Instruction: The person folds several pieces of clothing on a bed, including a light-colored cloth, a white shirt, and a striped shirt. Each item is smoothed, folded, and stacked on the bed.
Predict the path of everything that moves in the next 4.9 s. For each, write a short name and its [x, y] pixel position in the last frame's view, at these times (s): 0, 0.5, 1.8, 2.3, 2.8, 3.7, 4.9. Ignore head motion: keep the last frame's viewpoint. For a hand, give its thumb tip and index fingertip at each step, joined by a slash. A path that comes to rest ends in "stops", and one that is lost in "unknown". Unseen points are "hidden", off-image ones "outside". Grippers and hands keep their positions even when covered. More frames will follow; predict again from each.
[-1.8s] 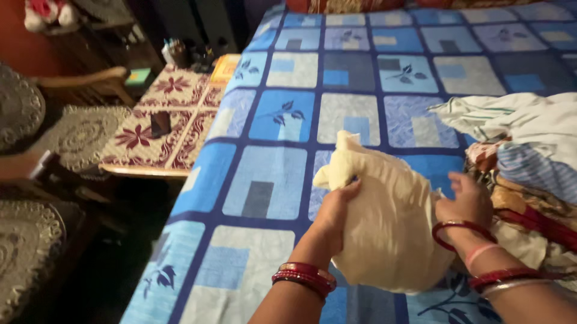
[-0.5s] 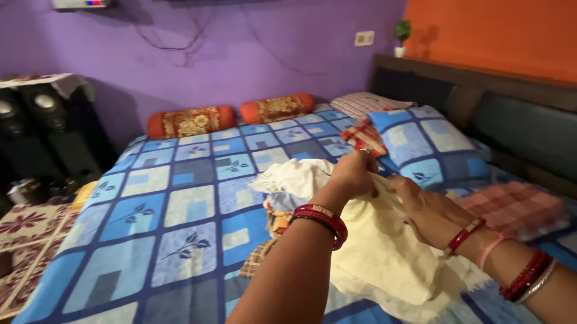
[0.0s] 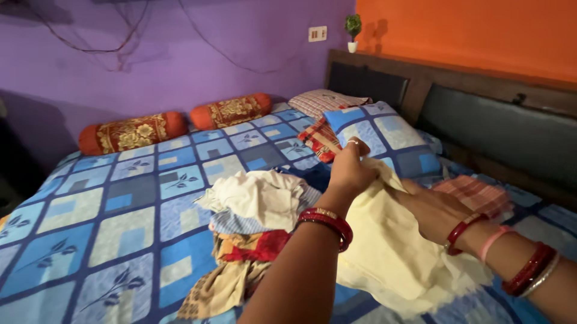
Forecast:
pale yellow cloth: [401, 248] [428, 198] [395, 199] [398, 162] [382, 154] [376, 150] [386, 157]
left hand: [376, 170]/[365, 151] [425, 156]/[419, 170] [344, 184]/[336, 180] [349, 160]/[346, 147] [337, 131]/[326, 130] [331, 117]/[329, 116] [367, 132]/[365, 123]
right hand: [429, 214]/[381, 186] [425, 176]/[417, 142] [425, 185]/[422, 180] [414, 140]/[409, 133] [401, 139]/[388, 137] [392, 141]/[376, 134] [402, 120]/[393, 119]

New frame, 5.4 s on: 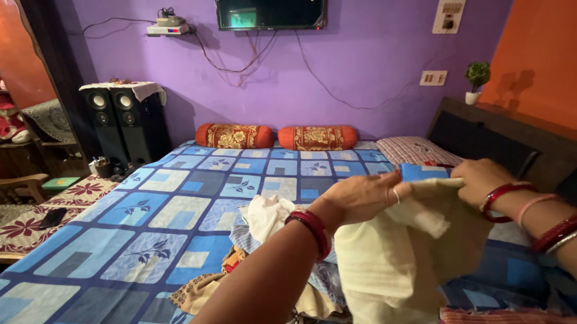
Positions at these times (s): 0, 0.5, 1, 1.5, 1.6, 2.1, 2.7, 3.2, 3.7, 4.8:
pale yellow cloth: [406, 245] [401, 238] [380, 223] [383, 239] [382, 240] [399, 236] [445, 267] [499, 281] outside outside
left hand: [391, 196]/[404, 186] [370, 201]/[369, 199] [362, 188]/[359, 182] [361, 197]/[371, 174] [367, 194]/[383, 177] [401, 201]/[364, 168] [445, 248]/[434, 229] [473, 284]/[471, 274] outside outside/[530, 302]
right hand: [465, 189]/[455, 186] [456, 192]/[447, 187] [409, 213]/[404, 202] [396, 199]/[401, 153] [394, 207]/[394, 161] [420, 192]/[414, 179] [459, 234]/[431, 188] [531, 283]/[523, 272] outside outside/[528, 303]

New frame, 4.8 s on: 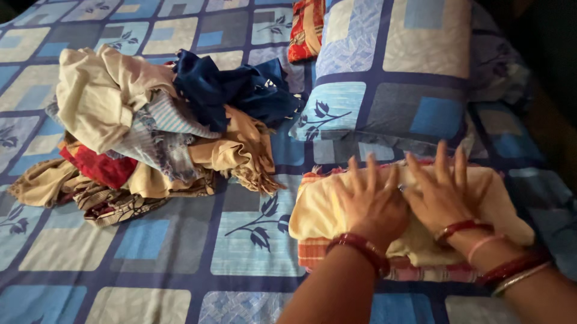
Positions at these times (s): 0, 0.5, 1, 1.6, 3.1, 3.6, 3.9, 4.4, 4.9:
pale yellow cloth: [410, 214] [402, 212] [402, 211] [401, 211] [406, 215] [379, 215] [384, 211] [394, 211] [403, 214]
folded orange plaid cloth: [410, 252] [410, 252] [410, 252] [410, 252] [410, 252] [410, 252] [410, 252] [410, 252] [409, 238]
left hand: [409, 194]/[398, 159] [395, 207]/[376, 172] [394, 206]/[374, 171] [391, 211]/[372, 174] [332, 246]/[321, 201] [229, 256]/[235, 203] [266, 239]/[259, 188] [353, 208]/[301, 179] [351, 209]/[330, 202]
right hand: [405, 192]/[410, 156] [395, 203]/[402, 171] [397, 202]/[403, 170] [398, 205]/[403, 172] [365, 223]/[383, 189] [318, 243]/[330, 212] [333, 215]/[342, 198] [441, 211]/[492, 171] [436, 221]/[467, 197]

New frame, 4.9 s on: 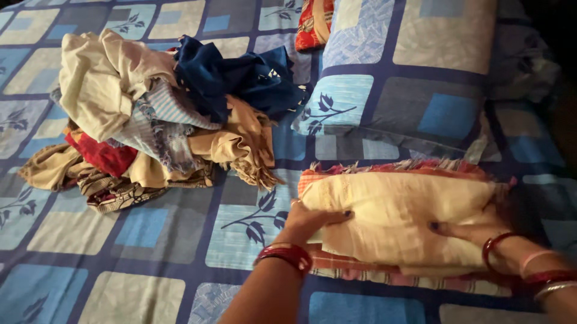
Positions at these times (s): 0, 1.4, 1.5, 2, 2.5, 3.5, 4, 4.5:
pale yellow cloth: [401, 219] [344, 196] [341, 196] [331, 195] [296, 203] [315, 214] [321, 207] [330, 203]
folded orange plaid cloth: [406, 243] [347, 216] stops
left hand: [347, 212]/[327, 203] [333, 208]/[323, 172] [331, 209]/[321, 172] [305, 233]/[300, 186] [209, 198]/[200, 157] [200, 227]/[190, 166] [254, 206]/[259, 155] [292, 207]/[273, 168]
right hand: [435, 228]/[471, 203] [349, 205]/[348, 170] [349, 205]/[348, 172] [343, 201]/[342, 165] [248, 202]/[241, 156] [260, 205]/[263, 153] [326, 217]/[328, 175] [334, 190]/[333, 170]

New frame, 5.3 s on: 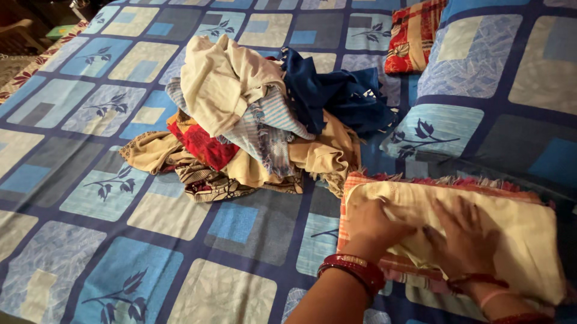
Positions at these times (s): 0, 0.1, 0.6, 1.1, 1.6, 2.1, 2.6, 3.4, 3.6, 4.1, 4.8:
pale yellow cloth: [446, 232] [446, 233] [441, 231] [449, 234] [408, 213] hidden hidden hidden hidden hidden hidden
white cloth with green border: [225, 81] [225, 81] [225, 81] [225, 81] [225, 81] [225, 81] [218, 75] [187, 77] [188, 92] [100, 124] outside
left hand: [408, 228]/[383, 205] [405, 214]/[381, 203] [346, 219]/[346, 190] [368, 215]/[368, 196] [263, 178]/[259, 149] [192, 140]/[192, 115] [204, 125]/[210, 111] [188, 77]/[201, 67] [152, 40]/[174, 56] [23, 46]/[64, 42] outside
right hand: [426, 229]/[440, 199] [424, 230]/[439, 201] [423, 226]/[446, 192] [403, 219]/[416, 186] [318, 179]/[322, 133] [249, 151]/[252, 119] [233, 106]/[236, 100] [225, 78]/[238, 66] [248, 58]/[248, 71] [189, 86]/[198, 103] outside

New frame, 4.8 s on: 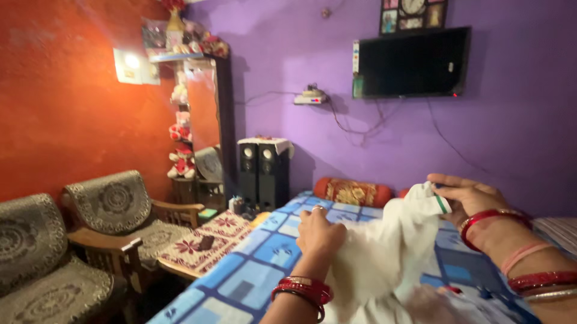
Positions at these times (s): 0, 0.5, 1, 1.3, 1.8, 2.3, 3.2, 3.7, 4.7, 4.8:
white cloth with green border: [383, 257] [348, 226] [332, 209] [331, 212] [340, 212] [358, 213] [287, 199] [256, 182] [227, 177] [227, 177]
left hand: [334, 228]/[323, 210] [344, 192]/[343, 185] [322, 177]/[321, 180] [327, 186]/[326, 184] [334, 189]/[337, 189] [334, 168]/[336, 168] [202, 142]/[201, 141] [150, 122]/[148, 127] [219, 123]/[230, 131] [223, 129]/[228, 135]
right hand: [438, 190]/[432, 180] [345, 176]/[344, 176] [338, 168]/[342, 171] [340, 178]/[345, 179] [353, 172]/[350, 171] [359, 172]/[359, 166] [381, 167]/[381, 163] [338, 146]/[349, 144] [236, 127]/[238, 125] [236, 125]/[239, 126]

